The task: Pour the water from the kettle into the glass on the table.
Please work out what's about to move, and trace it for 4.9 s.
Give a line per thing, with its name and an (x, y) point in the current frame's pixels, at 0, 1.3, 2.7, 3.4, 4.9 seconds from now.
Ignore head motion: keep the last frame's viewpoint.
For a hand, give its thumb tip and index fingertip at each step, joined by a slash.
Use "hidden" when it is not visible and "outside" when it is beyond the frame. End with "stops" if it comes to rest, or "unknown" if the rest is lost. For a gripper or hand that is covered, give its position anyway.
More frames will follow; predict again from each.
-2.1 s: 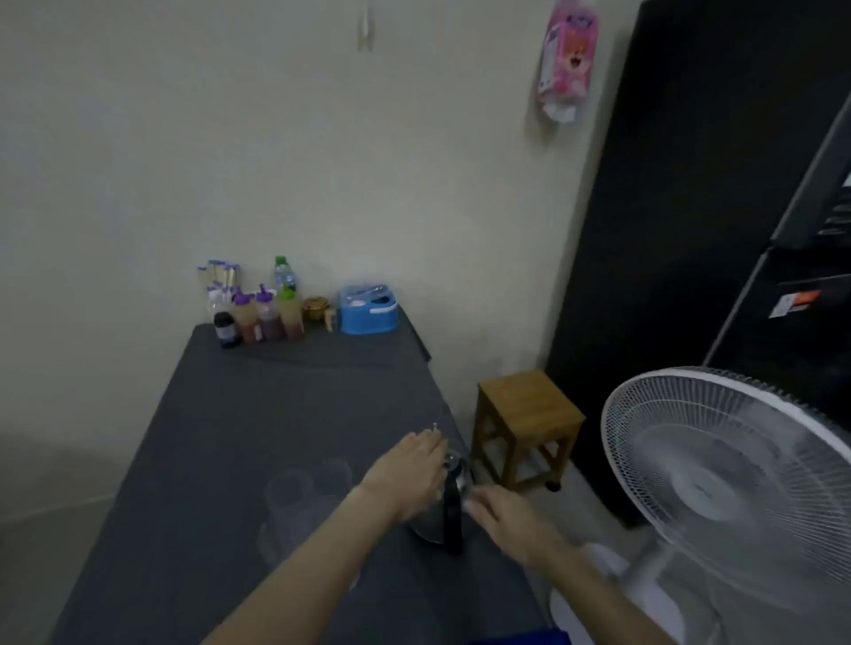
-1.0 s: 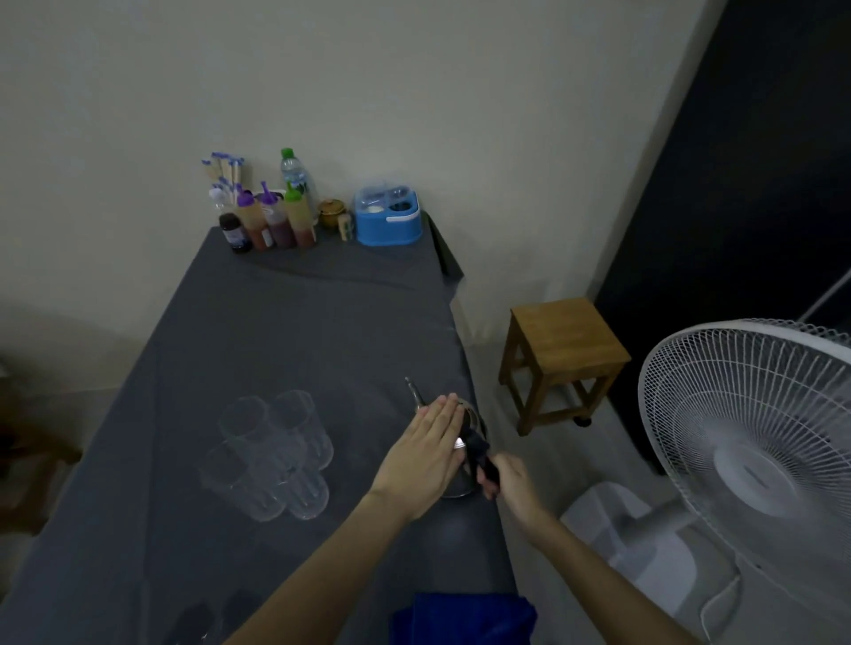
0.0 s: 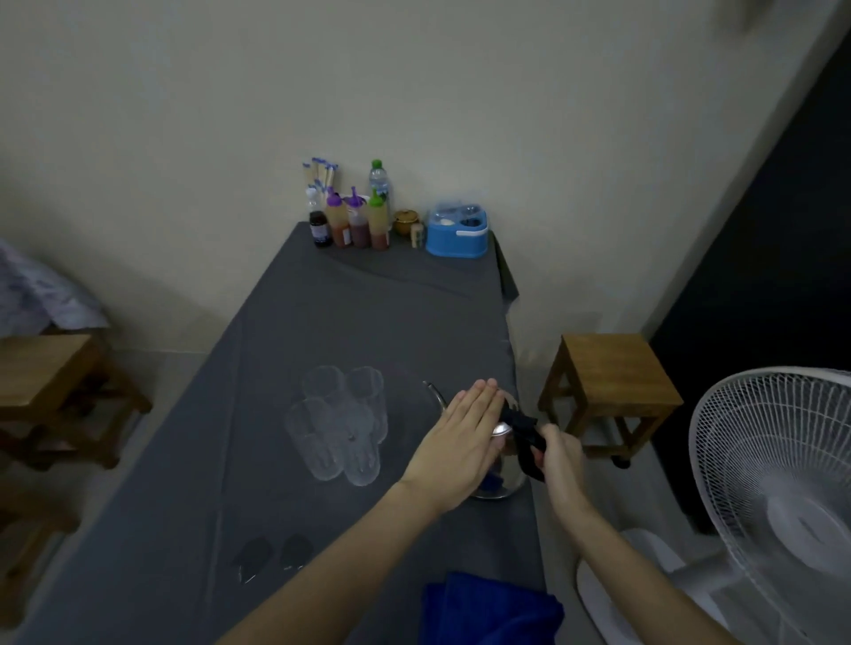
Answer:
stainless steel kettle with black handle: (495, 452) (448, 451) (443, 444) (439, 441) (437, 454)
left hand: (499, 433)/(495, 392) (419, 430)/(409, 380) (410, 430)/(402, 377) (405, 430)/(397, 376) (418, 425)/(410, 373)
right hand: (540, 428)/(527, 436) (474, 394)/(473, 427) (460, 378)/(462, 417) (455, 374)/(457, 416) (476, 396)/(473, 435)

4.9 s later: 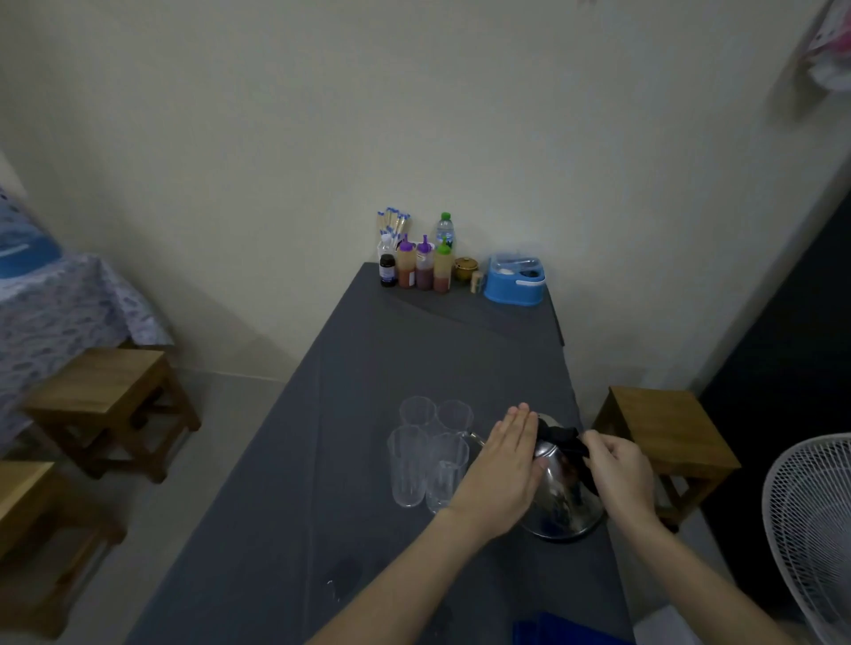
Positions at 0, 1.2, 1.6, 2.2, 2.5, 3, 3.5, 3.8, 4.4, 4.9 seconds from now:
stainless steel kettle with black handle: (557, 484) (516, 439) (522, 437) (516, 431) (515, 429) (514, 439) (525, 460) (533, 457) (551, 415) (549, 406)
left hand: (548, 455)/(534, 407) (484, 422)/(463, 380) (484, 420)/(461, 381) (476, 417)/(453, 377) (476, 415)/(453, 376) (478, 420)/(456, 380) (506, 425)/(491, 384) (525, 419)/(513, 383) (527, 394)/(503, 363) (517, 391)/(494, 360)
right hand: (584, 434)/(586, 470) (511, 376)/(514, 411) (509, 372)/(516, 406) (503, 367)/(508, 396) (500, 364)/(504, 397) (506, 375)/(513, 410) (546, 405)/(545, 436) (564, 409)/(555, 434) (551, 362)/(558, 392) (538, 354)/(543, 380)

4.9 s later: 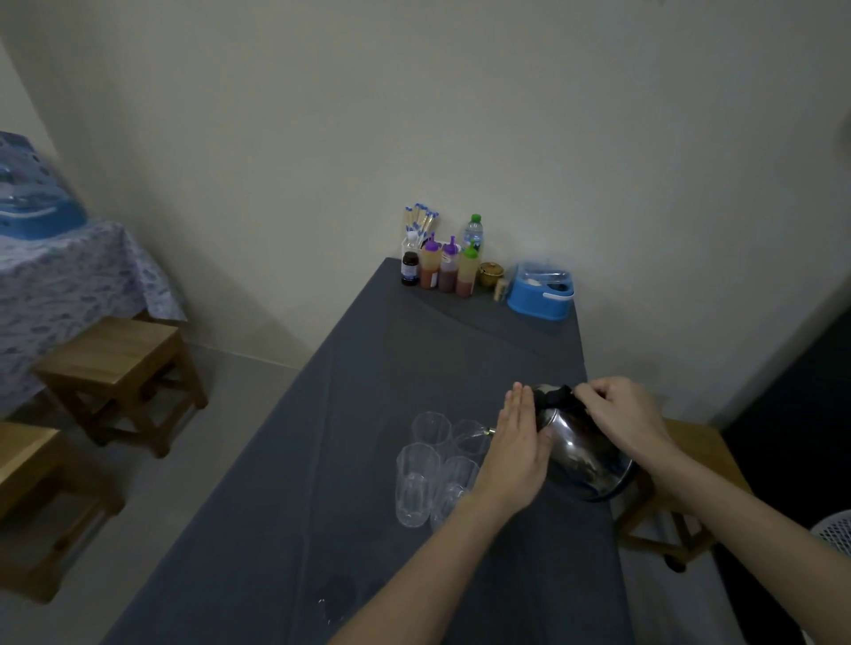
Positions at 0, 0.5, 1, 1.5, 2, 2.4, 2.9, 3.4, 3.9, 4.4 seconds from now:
stainless steel kettle with black handle: (581, 447) (580, 440) (577, 442) (579, 438) (589, 472) (581, 461) (549, 424) (537, 416) (548, 410) (543, 406)
left hand: (547, 426)/(523, 387) (544, 421)/(519, 382) (541, 422)/(517, 383) (545, 414)/(517, 381) (574, 425)/(544, 394) (576, 423)/(553, 381) (513, 398)/(496, 357) (497, 399)/(473, 361) stops
right hand: (574, 387)/(577, 417) (568, 379)/(570, 406) (567, 382)/(568, 408) (570, 376)/(575, 405) (606, 410)/(611, 446) (608, 409)/(603, 439) (551, 363)/(549, 393) (519, 356)/(526, 383) (521, 351)/(532, 376) (512, 350)/(526, 371)

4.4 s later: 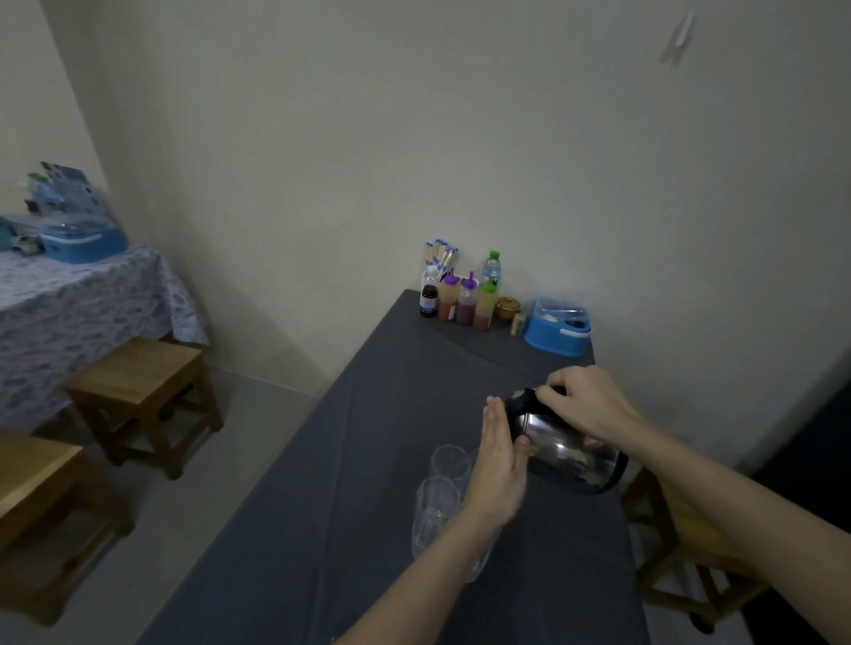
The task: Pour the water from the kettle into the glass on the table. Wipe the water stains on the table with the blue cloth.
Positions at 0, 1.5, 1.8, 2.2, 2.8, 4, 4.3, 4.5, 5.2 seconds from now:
stainless steel kettle with black handle: (566, 446) (552, 456) (562, 470) (577, 518) (603, 572) stops
left hand: (525, 434)/(495, 396) (515, 441)/(489, 401) (534, 441)/(513, 402) (577, 478)/(567, 439) (623, 546)/(625, 504) outside outside outside outside/(234, 596)
right hand: (535, 388)/(549, 409) (534, 398)/(546, 424) (562, 413)/(571, 442) (615, 478)/(607, 500) (656, 566)/(649, 572) outside outside outside outside

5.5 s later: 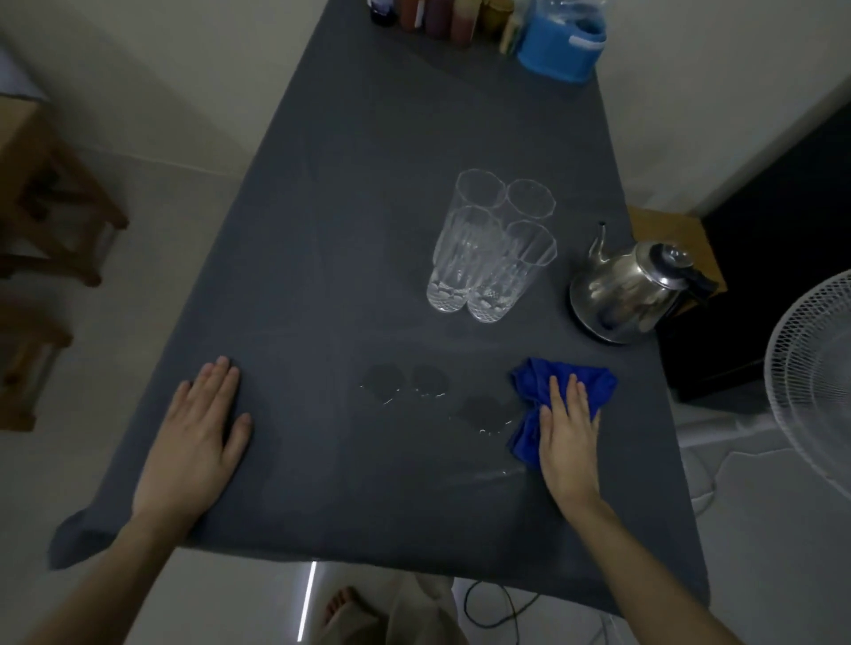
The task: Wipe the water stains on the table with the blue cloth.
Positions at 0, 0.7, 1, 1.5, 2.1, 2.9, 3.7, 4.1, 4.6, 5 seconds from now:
blue cloth: (558, 403) (478, 448) (560, 467) (417, 421) (350, 355) (591, 460) (480, 370) (406, 403) (585, 417) (352, 393)
right hand: (546, 408)/(557, 382) (476, 465)/(466, 428) (550, 492)/(544, 436) (408, 469)/(386, 414) (337, 379)/(325, 339) (569, 470)/(586, 419) (455, 378)/(475, 358) (396, 440)/(384, 409) (570, 444)/(563, 406) (341, 436)/(332, 400)

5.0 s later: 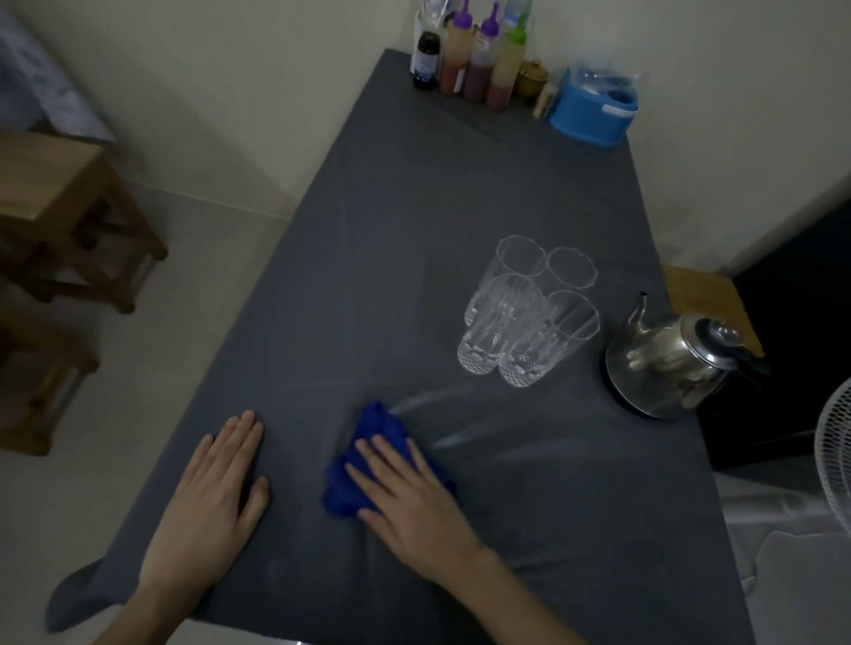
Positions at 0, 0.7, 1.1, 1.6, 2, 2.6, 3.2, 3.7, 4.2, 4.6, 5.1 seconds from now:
blue cloth: (379, 465) (343, 398) (439, 435) (360, 533) (605, 506) (462, 556) (466, 529) (410, 548) (477, 522) (419, 537) (503, 523)
right hand: (360, 506)/(353, 462) (329, 432)/(323, 396) (446, 471)/(427, 429) (354, 593)/(334, 547) (598, 536)/(590, 496) (464, 608)/(442, 561) (443, 579)/(430, 531) (406, 603)/(386, 550) (479, 557)/(459, 521) (432, 573)/(410, 540) (489, 558)/(463, 525)

